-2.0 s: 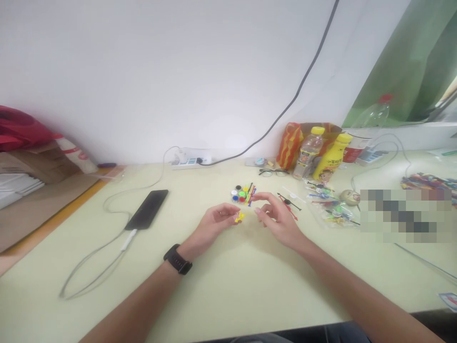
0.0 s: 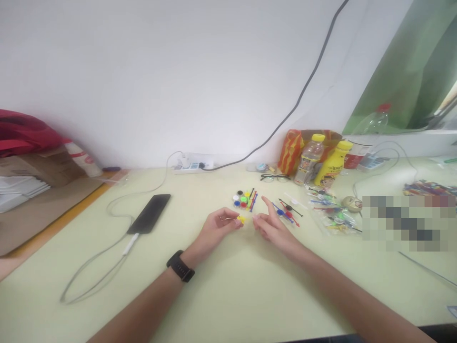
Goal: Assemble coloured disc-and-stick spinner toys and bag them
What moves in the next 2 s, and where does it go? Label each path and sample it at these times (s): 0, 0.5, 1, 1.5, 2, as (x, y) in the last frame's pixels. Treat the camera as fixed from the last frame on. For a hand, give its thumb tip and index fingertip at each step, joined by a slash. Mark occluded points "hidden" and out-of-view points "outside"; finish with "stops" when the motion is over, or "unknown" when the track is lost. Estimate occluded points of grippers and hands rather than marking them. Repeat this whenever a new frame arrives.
yellow disc-and-stick spinner toy: (241, 220) (244, 221) (243, 222) (248, 226) (269, 203)
left hand: (241, 222)/(238, 220) (243, 223)/(239, 222) (244, 223)/(239, 221) (248, 229)/(243, 226) (231, 216)/(229, 216)
right hand: (254, 215)/(262, 198) (252, 221)/(267, 235) (257, 215)/(270, 240) (249, 223)/(253, 224) (269, 209)/(268, 203)

